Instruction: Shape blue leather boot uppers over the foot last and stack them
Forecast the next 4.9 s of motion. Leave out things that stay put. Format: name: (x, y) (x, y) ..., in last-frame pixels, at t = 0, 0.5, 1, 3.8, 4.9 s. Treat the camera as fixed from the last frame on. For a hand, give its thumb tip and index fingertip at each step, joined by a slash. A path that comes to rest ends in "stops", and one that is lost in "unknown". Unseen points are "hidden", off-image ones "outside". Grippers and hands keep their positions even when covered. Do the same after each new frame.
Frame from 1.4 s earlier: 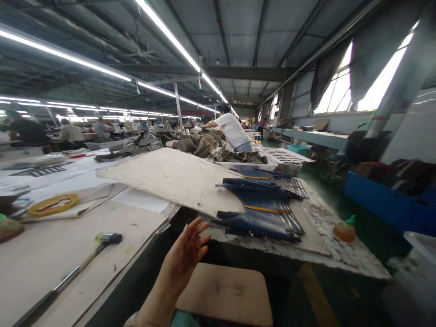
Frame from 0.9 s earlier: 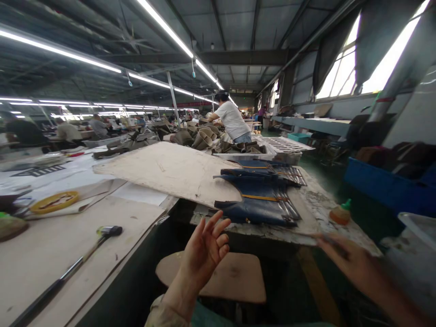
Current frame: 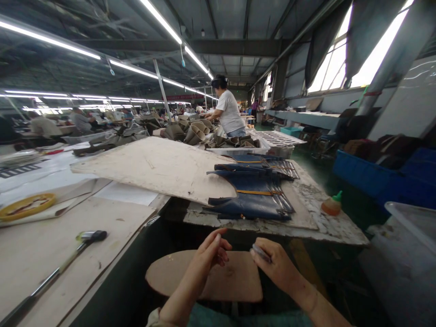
blue leather boot upper: (251, 203) (251, 203) (246, 199) (190, 299) (207, 293)
small grey scraper tool: (262, 253) (278, 217) (280, 201) (236, 232) (278, 317)
left hand: (220, 235)/(225, 230) (220, 247)/(222, 238) (219, 245)/(222, 237) (164, 312)/(170, 291) (230, 296)/(243, 275)
right hand: (251, 253)/(262, 262) (269, 214)/(267, 218) (271, 200)/(270, 202) (229, 241)/(238, 241) (277, 315)/(264, 295)

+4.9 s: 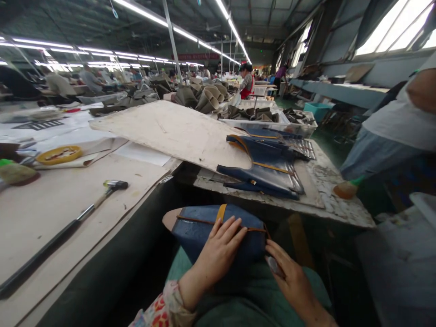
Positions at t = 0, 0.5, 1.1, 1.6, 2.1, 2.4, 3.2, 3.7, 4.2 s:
small grey scraper tool: (273, 265) (289, 266) (263, 237) (238, 232) (225, 231) (223, 232) (221, 232) (220, 231) (219, 228)
left hand: (233, 245)/(247, 231) (253, 251)/(262, 237) (250, 248)/(258, 236) (227, 242)/(236, 231) (205, 246)/(213, 229) (203, 251)/(213, 232) (207, 238)/(212, 229) (210, 237)/(216, 235) (211, 239)/(218, 232)
right hand: (272, 264)/(263, 249) (281, 263)/(273, 241) (272, 247)/(262, 236) (245, 241)/(237, 231) (232, 241)/(225, 231) (228, 238)/(221, 231) (227, 237)/(219, 233) (226, 234)/(217, 232) (226, 233)/(217, 225)

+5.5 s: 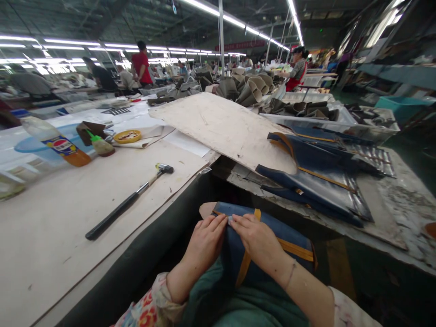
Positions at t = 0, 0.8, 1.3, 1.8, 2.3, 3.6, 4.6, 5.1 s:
black-handled mallet: (137, 194) (137, 194) (136, 195) (194, 234) (213, 252) (141, 193) stops
small grey scraper tool: (232, 221) (243, 225) (284, 257) (285, 255) (286, 256) (321, 255) hidden hidden
left hand: (222, 232)/(228, 220) (216, 224)/(220, 215) (135, 202)/(132, 196) (191, 244)/(185, 251) (215, 265)/(213, 272) (173, 210)/(174, 201) unknown
right hand: (241, 231)/(229, 222) (256, 237)/(240, 226) (296, 280)/(280, 258) (296, 278)/(282, 256) (301, 281)/(283, 258) (310, 250)/(309, 263) unknown

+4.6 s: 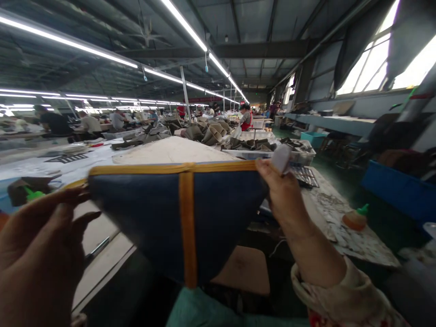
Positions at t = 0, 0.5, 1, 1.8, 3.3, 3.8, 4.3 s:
blue leather boot upper: (269, 198) (269, 198) (269, 198) (264, 204) (227, 183) (194, 224) (222, 228)
blue leather boot upper: hidden hidden hidden (254, 224) hidden hidden (269, 188)
small grey scraper tool: hidden hidden (339, 242) (291, 204) hidden hidden hidden

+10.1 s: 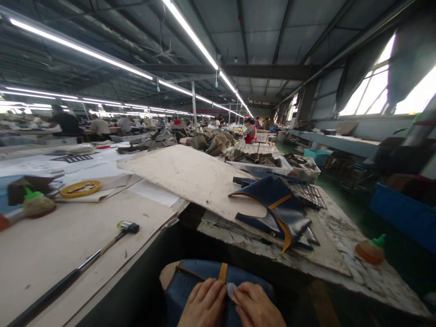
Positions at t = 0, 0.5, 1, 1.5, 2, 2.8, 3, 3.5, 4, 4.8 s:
blue leather boot upper: (218, 286) (218, 289) (219, 293) (221, 315) (221, 313) (221, 307) (221, 312) (219, 311) (211, 310) (216, 314)
small grey scraper tool: (232, 291) (229, 293) (229, 297) (231, 298) (226, 296) (223, 283) (230, 278) (209, 283) (181, 276) (188, 279)
left hand: (219, 301)/(227, 289) (212, 313)/(220, 296) (211, 312)/(217, 289) (210, 313)/(214, 289) (217, 299)/(220, 300) (214, 306)/(221, 296) (207, 302)/(215, 291) (198, 299)/(207, 284) (172, 290)/(180, 275) (176, 291)/(177, 275)
right hand: (243, 307)/(231, 292) (239, 309)/(229, 295) (239, 310)/(229, 296) (240, 311)/(231, 296) (232, 304)/(222, 296) (233, 291)/(222, 281) (237, 286)/(227, 279) (218, 294)/(207, 286) (189, 284)/(178, 279) (196, 287)/(186, 280)

